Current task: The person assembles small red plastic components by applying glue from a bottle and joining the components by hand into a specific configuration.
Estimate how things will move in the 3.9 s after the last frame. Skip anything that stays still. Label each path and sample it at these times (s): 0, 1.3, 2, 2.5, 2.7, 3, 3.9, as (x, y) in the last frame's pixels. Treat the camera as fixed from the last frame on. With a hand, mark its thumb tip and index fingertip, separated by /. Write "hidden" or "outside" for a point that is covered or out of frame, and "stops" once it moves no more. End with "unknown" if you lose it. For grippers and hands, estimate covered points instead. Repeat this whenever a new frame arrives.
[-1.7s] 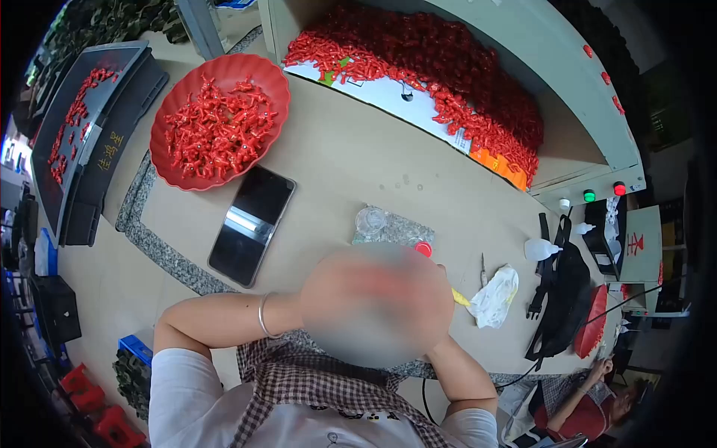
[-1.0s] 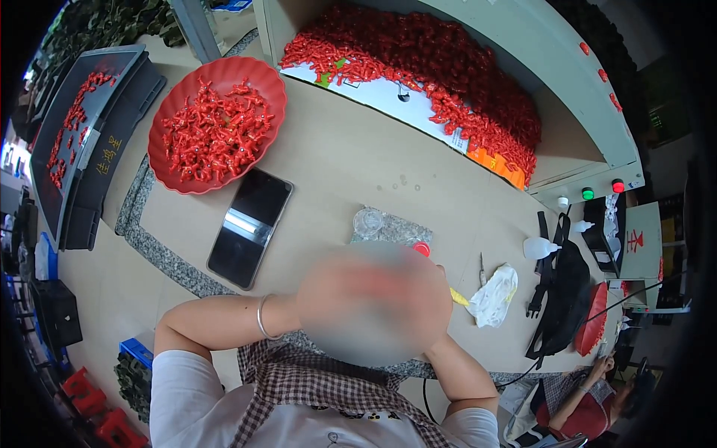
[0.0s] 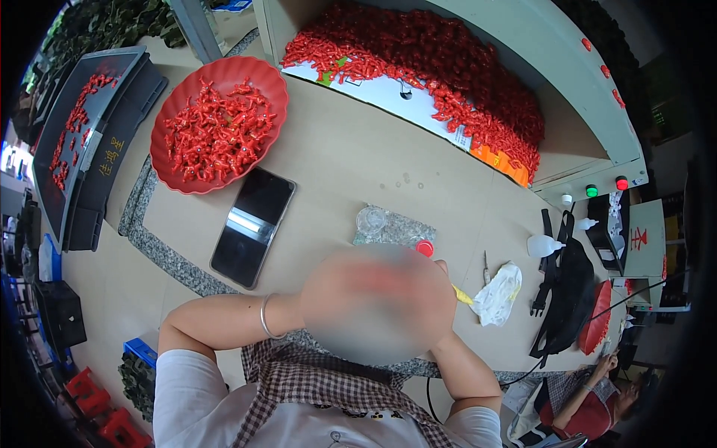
assembled red plastic figure: (381, 279) (385, 277) (384, 276) (393, 275) (394, 274) (394, 274) (367, 241)
left hand: (382, 286)/(389, 274) (383, 286)/(390, 273) (383, 286)/(391, 271) (385, 285)/(395, 257) (384, 283)/(395, 258) unknown
right hand: (391, 291)/(400, 282) (392, 291)/(402, 282) (393, 290)/(402, 281) (407, 283)/(410, 275) (407, 282)/(410, 274) (407, 282)/(408, 274) (425, 282)/(431, 280)

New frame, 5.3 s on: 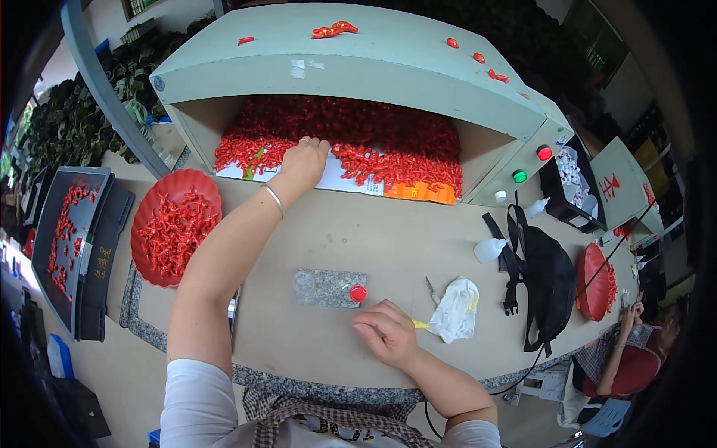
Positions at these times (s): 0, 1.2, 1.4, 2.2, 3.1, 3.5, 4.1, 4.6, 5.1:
red plastic figure body: hidden (337, 335) (337, 339) (339, 345) (343, 343) (342, 344) (337, 340) (337, 333) (326, 323)
left hand: (316, 158)/(318, 153) (337, 348)/(347, 336) (336, 349)/(347, 339) (338, 351)/(347, 342) (339, 352)/(351, 338) (339, 352)/(350, 339) (336, 349)/(345, 337) (337, 343)/(347, 330) (329, 332)/(339, 319)
right hand: (356, 325)/(358, 320) (299, 169)/(297, 159) (293, 162)/(291, 152) (259, 134)/(254, 126) (253, 129)/(258, 123) (252, 133)/(252, 125) (250, 154)/(251, 146) (279, 168)/(278, 163) (336, 271)/(334, 263)

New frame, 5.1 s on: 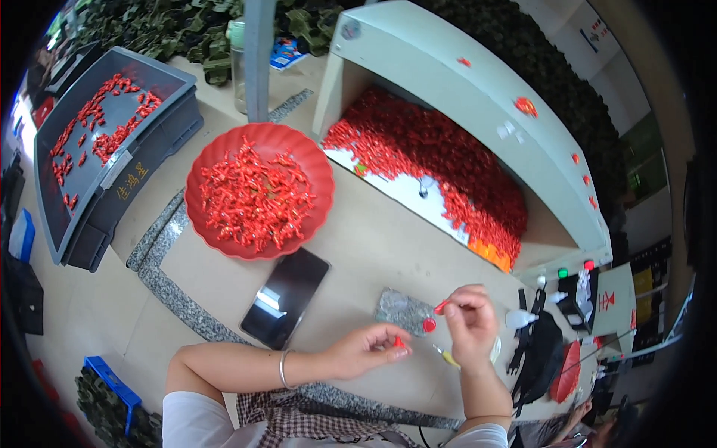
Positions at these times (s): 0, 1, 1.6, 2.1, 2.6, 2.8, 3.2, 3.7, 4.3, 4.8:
red plastic figure body: (399, 343) (387, 344) (387, 341) (390, 341) (394, 361) (391, 348) (391, 346) (394, 348) stops
small red plastic limb: (441, 306) (401, 346) (435, 345) (436, 328) (407, 353) (409, 351) (409, 350) (440, 328) (434, 323) (434, 323)
right hand: (446, 304)/(449, 297) (405, 349)/(411, 340) (438, 347)/(439, 340) (444, 332)/(449, 324) (412, 354)/(417, 344) (411, 356)/(415, 343) (414, 354)/(414, 348) (448, 328)/(448, 328) (437, 323)/(438, 323) (437, 323)/(438, 325)

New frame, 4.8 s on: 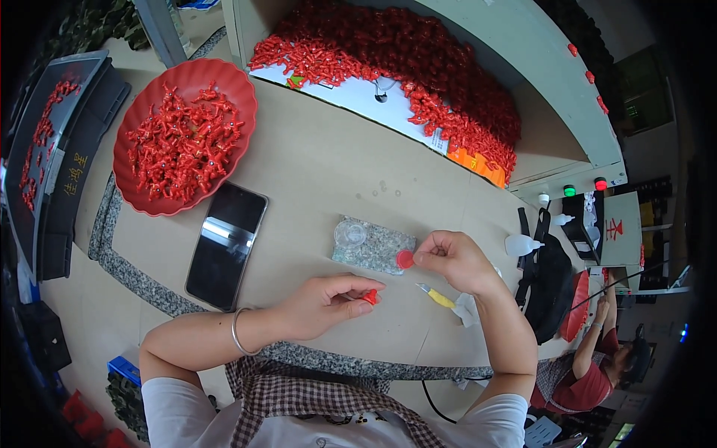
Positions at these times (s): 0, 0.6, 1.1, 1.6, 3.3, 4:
small red plastic limb: (413, 259) (415, 295) (379, 302) (374, 301) (370, 297) (374, 294)
left hand: (368, 307)/(381, 288) (360, 293)/(375, 278) (361, 294)/(376, 279) (358, 295)/(372, 283) stops
right hand: (416, 258)/(419, 260) (422, 298)/(426, 291) (387, 309)/(392, 303) (379, 305)/(385, 303) (378, 305)/(377, 298) (376, 299)/(386, 294)

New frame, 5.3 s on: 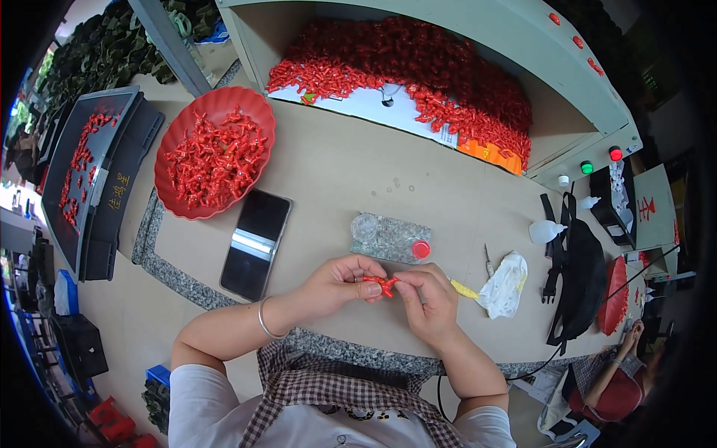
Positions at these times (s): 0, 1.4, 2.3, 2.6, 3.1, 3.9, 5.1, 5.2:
red plastic figure body: (383, 284) (381, 285) (382, 268) (382, 269) (381, 274) (377, 281) (381, 292) (377, 291)
small red plastic limb: hidden hidden hidden hidden hidden (506, 156) (398, 290) (394, 290)
left hand: (374, 287)/(382, 276) (372, 286)/(381, 278) (374, 273)/(381, 262) (375, 277)/(378, 265) (381, 288)/(386, 253) (380, 297)/(384, 277) (389, 298)/(397, 290) (387, 296)/(395, 291)
right hand: (400, 281)/(401, 277) (395, 281)/(397, 277) (402, 283)/(407, 273) (398, 282)/(402, 272) (397, 277)/(398, 271) (508, 166)/(510, 161) (405, 291)/(409, 285) (403, 291)/(406, 284)

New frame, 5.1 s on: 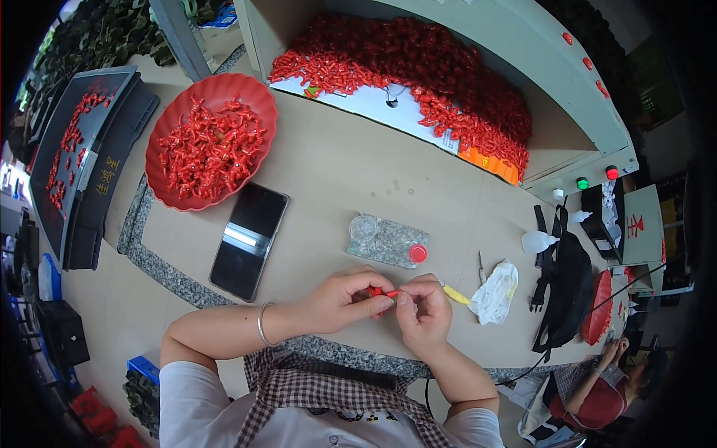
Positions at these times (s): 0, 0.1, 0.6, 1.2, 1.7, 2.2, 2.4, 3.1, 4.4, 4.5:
small red plastic limb: (393, 293) (389, 292) (411, 291) (420, 265) (421, 264) (421, 264) (432, 268) (392, 294) hidden hidden
left hand: (384, 301)/(393, 293) (382, 299)/(391, 294) (381, 297)/(393, 293) (378, 295)/(391, 277) (378, 295)/(393, 276) (377, 286)/(390, 273) (374, 283)/(387, 270) (373, 282)/(386, 273) (372, 289)/(378, 278) (372, 290)/(378, 278)
right hand: (400, 295)/(405, 289) (399, 295)/(403, 287) (413, 300)/(415, 293) (431, 275)/(431, 267) (431, 281)/(425, 267) (434, 280)/(426, 267) (438, 273)/(440, 268) (396, 296)/(400, 291) (382, 296)/(389, 286) (383, 296)/(389, 286)

